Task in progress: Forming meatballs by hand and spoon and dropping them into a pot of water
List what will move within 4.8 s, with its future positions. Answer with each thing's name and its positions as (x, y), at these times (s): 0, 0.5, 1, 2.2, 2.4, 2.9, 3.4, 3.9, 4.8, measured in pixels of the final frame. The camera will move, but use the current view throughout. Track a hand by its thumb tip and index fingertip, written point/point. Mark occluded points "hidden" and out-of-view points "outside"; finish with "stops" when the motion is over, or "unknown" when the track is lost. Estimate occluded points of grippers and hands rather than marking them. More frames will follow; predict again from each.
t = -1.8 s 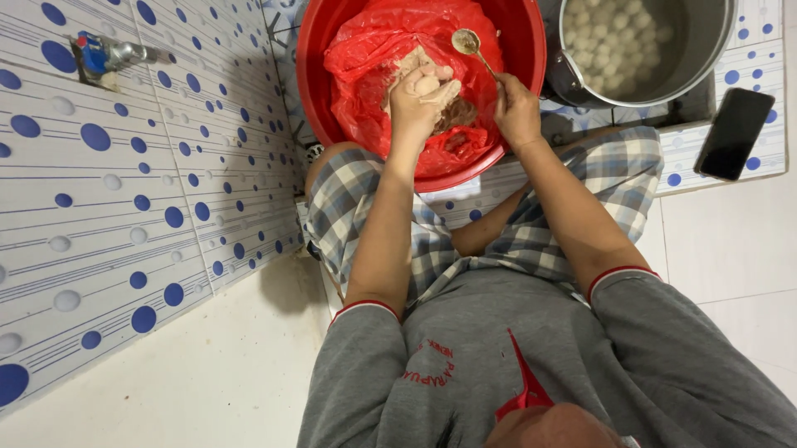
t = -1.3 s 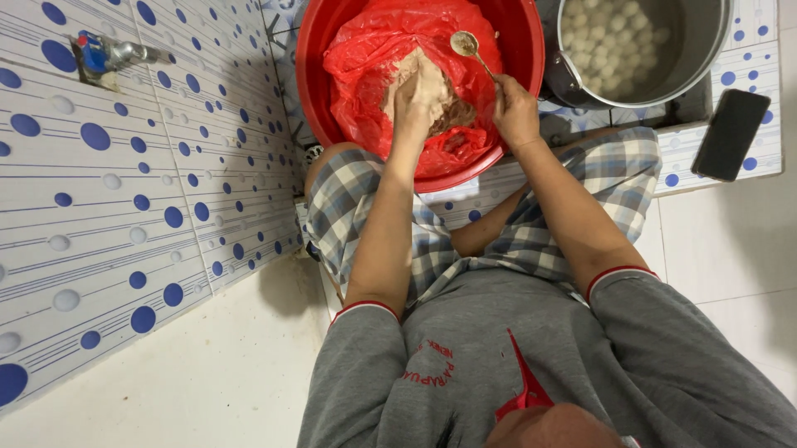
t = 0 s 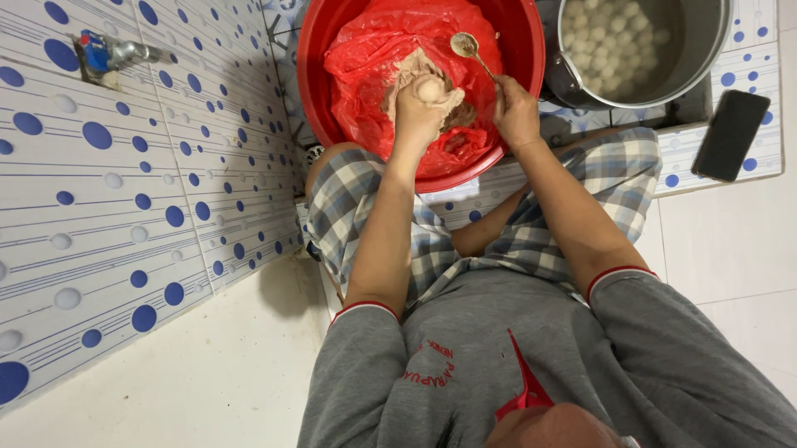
gold metal spoon: (477, 57) (486, 49) (466, 72) (609, 49) (615, 65) (631, 33) (477, 137) (486, 119) (479, 118)
beige meatball: (428, 90) (430, 84) (433, 89) (595, 36) (596, 67) hidden hidden hidden hidden
left hand: (464, 97)/(448, 89) (460, 91)/(451, 78) (468, 96)/(455, 102) (454, 101)/(444, 115) (453, 105)/(443, 117) (458, 94)/(434, 101) (457, 101)/(462, 79) (465, 75)/(474, 87) (421, 72)/(444, 80)
right hand: (498, 87)/(494, 74) (511, 80)/(504, 74) (514, 111)/(501, 92) (631, 71)/(625, 65) (631, 77)/(627, 81) (643, 58)/(636, 54) (502, 141)/(497, 148) (513, 126)/(504, 136) (510, 133)/(491, 118)

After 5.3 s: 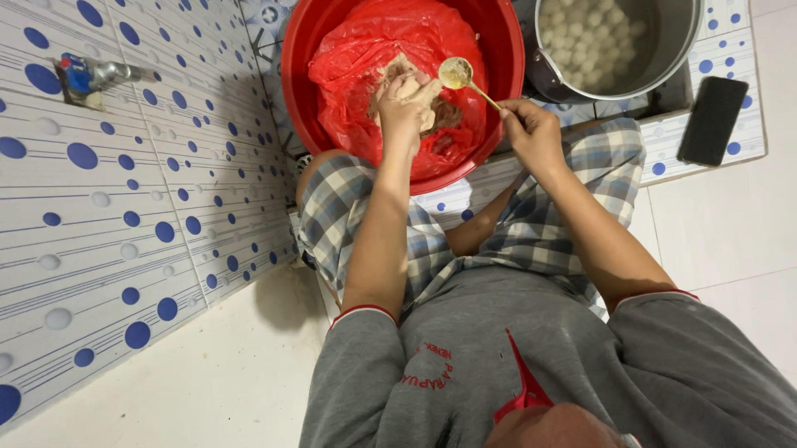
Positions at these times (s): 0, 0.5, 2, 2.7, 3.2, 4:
gold metal spoon: (472, 86) (477, 85) (474, 94) (474, 94) (476, 83) (443, 85)
left hand: (430, 88)/(422, 78) (415, 69)/(432, 91) (448, 100)/(434, 92) (447, 97)/(439, 87) (419, 75)/(431, 103) (447, 97)/(439, 92)
right hand: (504, 111)/(495, 106) (507, 109)/(498, 108) (503, 116)/(492, 116) (503, 117)/(492, 117) (507, 110)/(497, 107) (484, 120)/(473, 103)

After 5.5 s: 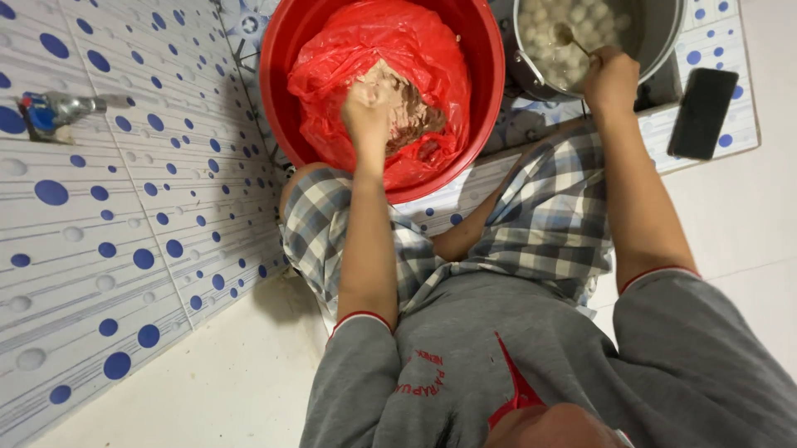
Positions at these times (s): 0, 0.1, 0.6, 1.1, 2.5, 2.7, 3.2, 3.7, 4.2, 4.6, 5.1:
gold metal spoon: (575, 44) (567, 37) (584, 27) (589, 30) (569, 34) (509, 75) (478, 98) (482, 88) stops
left hand: (382, 84)/(374, 104) (383, 72)/(371, 94) (433, 122)/(417, 102) (448, 132)/(442, 119) (375, 57)/(359, 90) (370, 69)/(355, 71) (371, 79)/(354, 90) (379, 79)/(378, 71) (390, 100)/(384, 74) (385, 92)/(387, 77) (391, 95)/(391, 83)
right hand: (596, 57)/(590, 54) (587, 63)/(580, 59) (596, 66)/(588, 61) (597, 70)/(592, 64) (578, 70)/(573, 65) (530, 105)/(524, 102) (501, 122)/(493, 115) (508, 113)/(501, 108) stops

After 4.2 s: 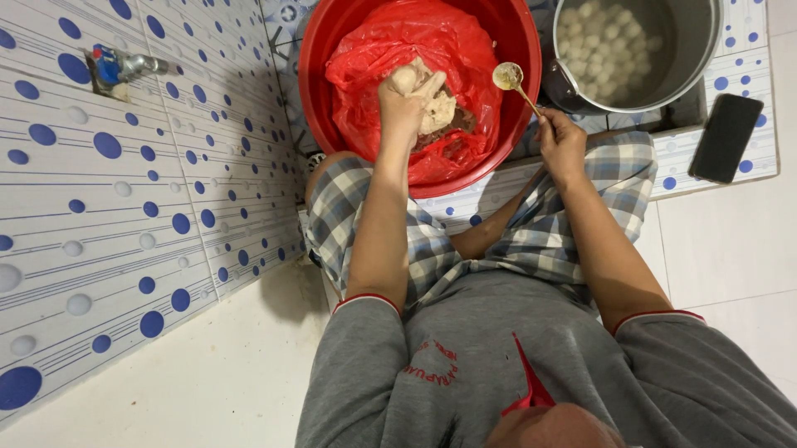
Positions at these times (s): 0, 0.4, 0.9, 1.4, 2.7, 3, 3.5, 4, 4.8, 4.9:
gold metal spoon: (519, 90) (518, 89) (518, 89) (517, 91) (517, 90) (513, 69) (464, 64) (465, 93) (614, 69) (613, 71)
beige meatball: (406, 80) (409, 78) (412, 76) (421, 74) hidden (429, 75) (431, 80) (444, 90) (596, 61) hidden
left hand: (431, 94)/(429, 67) (429, 84)/(434, 69) (433, 89)/(435, 76) (452, 80)/(442, 64) (431, 52)/(435, 81) (460, 86)/(451, 64) (470, 86)/(454, 90) (459, 101)/(449, 104) (452, 105)/(447, 110) (451, 105)/(441, 114)
right hand: (543, 116)/(536, 110) (541, 116)/(534, 109) (542, 117)/(535, 109) (541, 118)/(535, 110) (542, 118)/(534, 112) (542, 104)/(532, 96) (505, 102)/(498, 84) (494, 121)/(486, 112) (634, 83)/(627, 86) (632, 83)/(629, 85)

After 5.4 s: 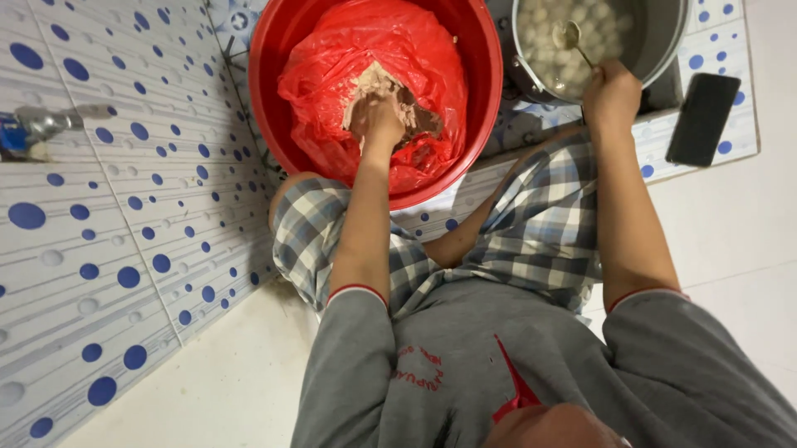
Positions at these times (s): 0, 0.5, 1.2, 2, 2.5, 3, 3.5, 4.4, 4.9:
gold metal spoon: (579, 49) (618, 29) (620, 28) (516, 75) (522, 69) stops
beige meat paste: (382, 100) (382, 105) (386, 101) (380, 118) (386, 118) (381, 123) stops
left hand: (392, 125)/(397, 113) (396, 132)/(400, 133) (402, 127)/(406, 116) (399, 102)/(383, 90) (380, 78)/(386, 83) (411, 102)/(389, 119) (413, 106)/(400, 98) (413, 115)/(406, 99) (394, 95)/(394, 121)
right hand: (599, 72)/(596, 77) (625, 73)/(617, 66) (625, 71)/(616, 65) (537, 109)/(530, 105) (539, 104)/(532, 100) stops

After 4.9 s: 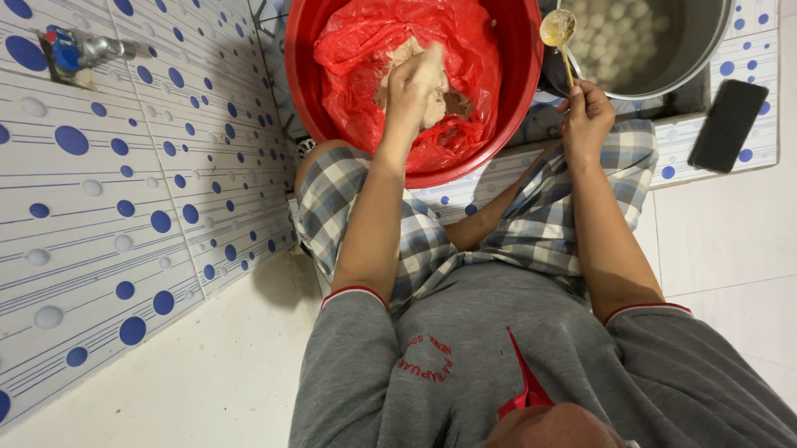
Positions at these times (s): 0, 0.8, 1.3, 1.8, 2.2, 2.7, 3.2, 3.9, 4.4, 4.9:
gold metal spoon: (564, 51) (554, 38) (463, 46) (448, 69) (470, 68) (624, 32) (599, 58) (631, 23) (637, 18) (640, 30)
beige meat paste: (420, 85) (419, 83) (418, 85) (416, 83) (420, 77) (410, 82) (410, 82) (416, 90) (420, 76) (431, 70)
beige meatball: hidden hidden (423, 65) (424, 63) (447, 54) (607, 30) hidden hidden hidden hidden
left hand: (440, 56)/(436, 84) (434, 47)/(438, 76) (460, 73)/(441, 71) (443, 76)/(438, 68) (423, 84)/(427, 67) (407, 119)/(412, 111) (407, 121)/(406, 118) (418, 96)/(407, 99) (424, 38)/(420, 37) (440, 35)/(428, 58)
right hand: (577, 85)/(569, 82) (576, 78)/(566, 74) (506, 87)/(499, 68) (479, 96)/(470, 97) (505, 87)/(498, 93) (639, 49)/(636, 45) (615, 60)/(611, 62) (637, 53)/(651, 31) (656, 39)/(660, 35) (659, 66)/(656, 50)

